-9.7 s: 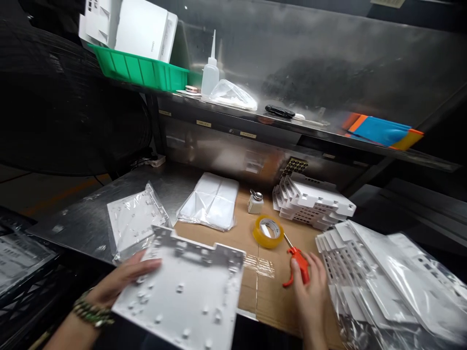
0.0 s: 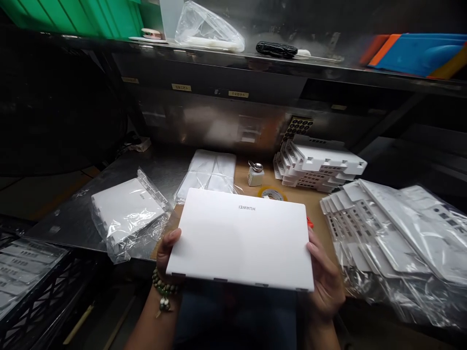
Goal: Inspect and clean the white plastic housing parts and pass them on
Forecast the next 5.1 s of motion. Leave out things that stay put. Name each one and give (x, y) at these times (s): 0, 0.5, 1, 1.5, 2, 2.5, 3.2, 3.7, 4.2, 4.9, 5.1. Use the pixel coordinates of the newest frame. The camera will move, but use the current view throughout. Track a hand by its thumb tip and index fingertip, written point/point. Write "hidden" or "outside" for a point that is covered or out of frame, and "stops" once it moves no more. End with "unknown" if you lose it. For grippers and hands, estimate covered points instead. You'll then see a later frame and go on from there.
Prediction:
white plastic housing: (242, 239) (194, 213) (204, 208) (210, 215) (201, 214) (180, 215) (183, 212) (189, 209) (201, 216) (205, 218) (205, 218)
white cleaning sponge: (269, 196) (270, 200) (271, 195) (249, 240) (271, 203) (263, 167) (265, 165) (261, 183) (195, 263) (197, 266) (197, 269)
left hand: (182, 225)/(195, 214) (157, 214)/(159, 202) (159, 204)/(165, 199) (170, 210)/(177, 203) (160, 212)/(166, 203) (134, 216)/(143, 200) (141, 215)/(149, 201) (144, 211)/(159, 196) (168, 216)/(185, 199) (176, 215)/(193, 198) (177, 218)/(194, 200)
right hand: (298, 267)/(310, 249) (278, 198)/(278, 198) (271, 195)/(275, 197) (257, 236)/(243, 237) (270, 200)/(267, 199) (256, 168)/(261, 166) (260, 166)/(264, 163) (263, 176)/(254, 176) (204, 271)/(192, 256) (209, 272)/(196, 264) (209, 272)/(197, 266)

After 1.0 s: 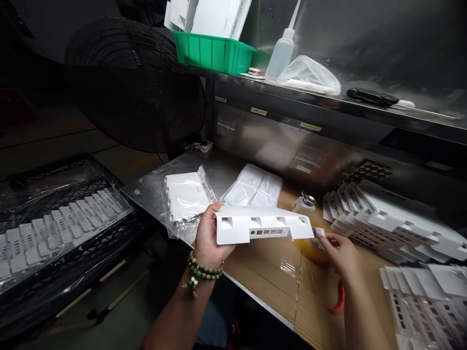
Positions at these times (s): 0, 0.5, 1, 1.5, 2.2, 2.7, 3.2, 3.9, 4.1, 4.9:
white plastic housing: (263, 223) (267, 232) (256, 226) (239, 220) (242, 218) (249, 218) (261, 229) (264, 233) stops
white cleaning sponge: (320, 234) (314, 276) (330, 245) (315, 202) (318, 200) (322, 220) (261, 274) (264, 278) (264, 280) (264, 285)
left hand: (226, 203)/(233, 202) (233, 213)/(243, 209) (224, 211)/(232, 205) (207, 206)/(215, 196) (210, 207)/(220, 198) (215, 206)/(227, 196) (234, 218)/(249, 208) (241, 220)/(255, 210) (242, 222)/(256, 212) (243, 223)/(258, 213)
right hand: (320, 234)/(322, 238) (321, 277)/(302, 270) (331, 242)/(322, 238) (307, 200)/(312, 199) (313, 199)/(318, 197) (329, 214)/(313, 209) (259, 284)/(259, 265) (265, 288)/(262, 275) (266, 288)/(262, 277) (269, 285)/(262, 280)

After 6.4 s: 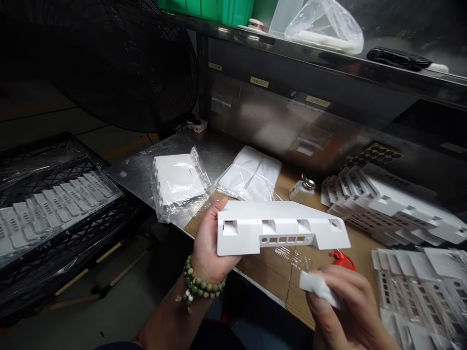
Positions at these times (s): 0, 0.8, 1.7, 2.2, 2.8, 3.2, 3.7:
white plastic housing: (279, 226) (259, 221) (262, 222) (262, 223) (275, 224) (271, 218) (251, 212)
white cleaning sponge: (317, 287) (262, 264) (261, 272) (259, 275) (330, 278) (346, 268) (243, 264)
left hand: (229, 201)/(244, 201) (231, 204)/(251, 194) (236, 206)/(256, 196) (236, 208)/(257, 198) (229, 203)/(245, 199) (224, 200)/(234, 196) (222, 200)/(241, 188)
right hand: (315, 286)/(315, 282) (260, 269)/(259, 257) (262, 275)/(256, 267) (261, 275)/(256, 267) (322, 280)/(328, 272) (348, 265)/(358, 257) (247, 266)/(241, 255)

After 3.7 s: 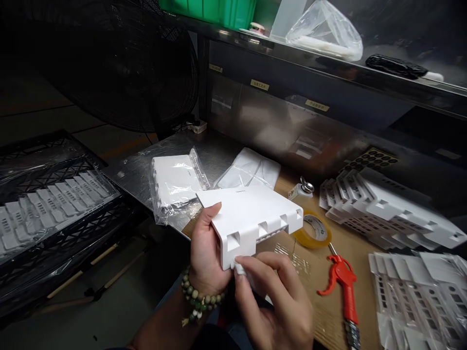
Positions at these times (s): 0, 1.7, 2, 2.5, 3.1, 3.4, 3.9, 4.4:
white plastic housing: (250, 216) (224, 196) (217, 190) (217, 186) (243, 184) (254, 200) (262, 213) (256, 211)
white cleaning sponge: (242, 269) (308, 227) stops
white cleaning sponge: hidden hidden (305, 146) (302, 143) (273, 196) (262, 233) (263, 245) (241, 263)
left hand: (221, 203)/(240, 191) (190, 197)/(192, 178) (187, 198)/(189, 181) (186, 194)/(187, 181) (209, 177)/(219, 169) (220, 192)/(231, 183) (228, 204)/(241, 192) (221, 207)/(235, 195)
right hand: (245, 272)/(239, 260) (325, 157)/(324, 156) (306, 144)/(311, 142) (301, 139)/(305, 143) (273, 206)/(273, 192) (260, 238)/(267, 226) (267, 260)/(271, 254) (258, 269)/(256, 262)

